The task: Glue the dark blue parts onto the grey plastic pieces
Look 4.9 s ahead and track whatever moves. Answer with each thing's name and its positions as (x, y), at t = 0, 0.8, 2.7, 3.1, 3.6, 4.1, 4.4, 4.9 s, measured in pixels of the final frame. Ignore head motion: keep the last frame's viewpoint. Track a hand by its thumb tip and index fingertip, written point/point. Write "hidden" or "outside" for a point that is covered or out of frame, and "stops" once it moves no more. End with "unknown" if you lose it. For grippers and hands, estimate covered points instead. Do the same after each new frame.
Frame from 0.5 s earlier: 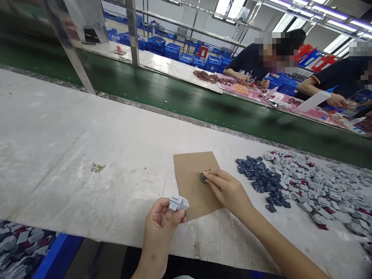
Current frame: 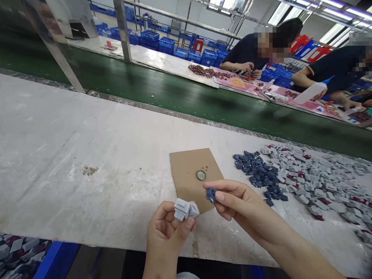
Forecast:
grey plastic piece: (185, 209) (189, 222) hidden hidden hidden hidden hidden hidden
dark blue part: (211, 195) (206, 211) hidden hidden hidden hidden hidden hidden
grey plastic piece: hidden hidden (250, 218) (214, 213) (196, 206) (198, 216) (187, 209) (176, 196)
dark blue part: hidden hidden hidden hidden (279, 205) (238, 191) (218, 180) (210, 173)
left hand: (197, 213)/(185, 212) (204, 222)/(191, 220) (240, 219)/(230, 199) (203, 200)/(217, 221) (197, 199)/(202, 202) (212, 216)/(207, 212) (196, 209)/(194, 207) (180, 199)/(184, 200)
right hand: (211, 192)/(201, 186) (214, 215)/(202, 204) (258, 223)/(256, 217) (276, 199)/(277, 192) (277, 208)/(271, 202) (241, 193)/(235, 191) (219, 179)/(214, 178) (213, 173)/(204, 170)

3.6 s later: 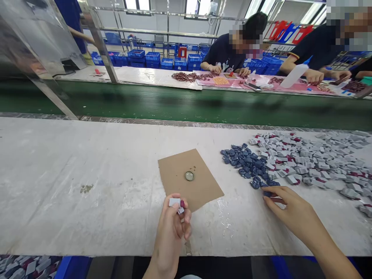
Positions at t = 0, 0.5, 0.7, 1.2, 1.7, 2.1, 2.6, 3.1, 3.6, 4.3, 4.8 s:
grey plastic piece: (177, 205) (179, 214) (169, 209) (161, 200) (159, 200) (157, 200) (158, 200) (159, 202) (159, 213) (157, 205) (159, 205)
dark blue part: (268, 194) (218, 186) (200, 179) (192, 173) (195, 172) (192, 169) (189, 174) (188, 173) (181, 197) (189, 176) (186, 179)
left hand: (177, 199)/(183, 202) (191, 213)/(188, 210) (177, 208)/(177, 207) (163, 201)/(169, 202) unknown
right hand: (265, 196)/(262, 191) (220, 187)/(217, 186) (200, 178)/(198, 177) (193, 173)/(188, 172) (194, 174)/(191, 172) (192, 171)/(184, 168) (194, 173)/(186, 174) (189, 175)/(184, 175) (179, 195)/(179, 193) (195, 175)/(188, 174) (190, 179)/(183, 177)

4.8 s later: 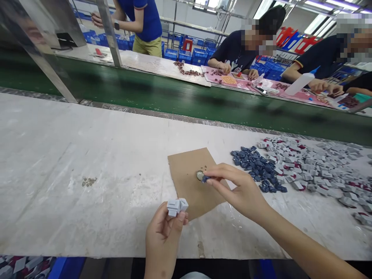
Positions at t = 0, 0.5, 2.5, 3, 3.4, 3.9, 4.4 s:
grey plastic piece: (177, 206) (191, 220) hidden hidden hidden hidden hidden
dark blue part: (205, 178) (206, 203) hidden hidden hidden hidden hidden
grey plastic piece: hidden hidden hidden (321, 186) (264, 218) (196, 201) (170, 200)
dark blue part: hidden hidden hidden hidden hidden (260, 179) (251, 180)
left hand: (185, 209)/(184, 205) (199, 221)/(198, 212) unknown
right hand: (210, 179)/(201, 176) (210, 203)/(201, 200) (318, 191)/(315, 185) (307, 185)/(312, 180) (280, 247)/(252, 196) (259, 183)/(254, 176) (248, 181)/(244, 183)

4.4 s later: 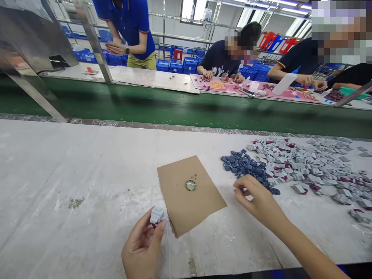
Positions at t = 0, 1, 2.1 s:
grey plastic piece: (157, 216) (159, 218) (168, 227)
dark blue part: (239, 188) (201, 185) (190, 208)
left hand: (162, 219)/(152, 211) (162, 221)/(155, 211) (179, 229)/(166, 217)
right hand: (236, 189)/(233, 190) (203, 184)/(200, 183) (191, 205)/(190, 202)

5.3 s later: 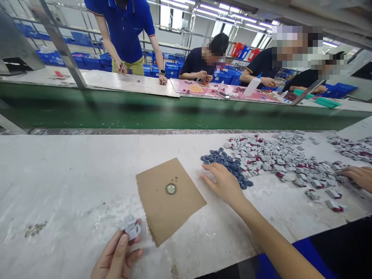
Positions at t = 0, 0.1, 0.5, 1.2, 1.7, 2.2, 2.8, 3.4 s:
grey plastic piece: hidden (130, 225) (128, 229) (130, 232) (131, 233) (146, 238) (146, 248) (153, 234)
dark blue part: hidden hidden (201, 170) (172, 185) (169, 192) (162, 218) (153, 233) (158, 226)
right hand: (204, 174)/(203, 167) (206, 169)/(205, 165) (206, 173)/(199, 171) (175, 186)/(167, 181) (174, 191)/(166, 191) (163, 218)/(162, 212) (163, 236)/(148, 237) (164, 228)/(155, 235)

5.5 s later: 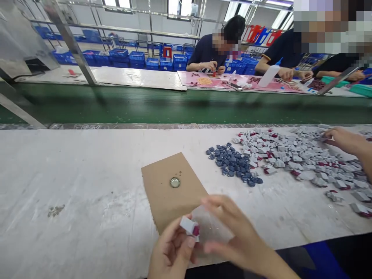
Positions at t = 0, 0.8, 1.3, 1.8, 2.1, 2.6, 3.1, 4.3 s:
grey plastic piece: (190, 228) (157, 228) (144, 237) (136, 250) (142, 222) (139, 228) (138, 226) (144, 239)
dark blue part: hidden (220, 169) (207, 171) (183, 184) (181, 184) (181, 187) (174, 184) (162, 217)
left hand: (190, 231)/(187, 219) (154, 221)/(157, 216) (140, 223)/(143, 228) (122, 230)/(143, 246) (138, 227)/(144, 219) (136, 230)/(133, 228) (140, 228)/(141, 222) (153, 239)/(150, 230)
right hand: (210, 224)/(206, 196) (213, 170)/(216, 170) (204, 174)/(201, 169) (183, 186)/(179, 182) (181, 187)/(178, 183) (181, 189)/(177, 185) (178, 185)/(172, 185) (164, 216)/(158, 209)

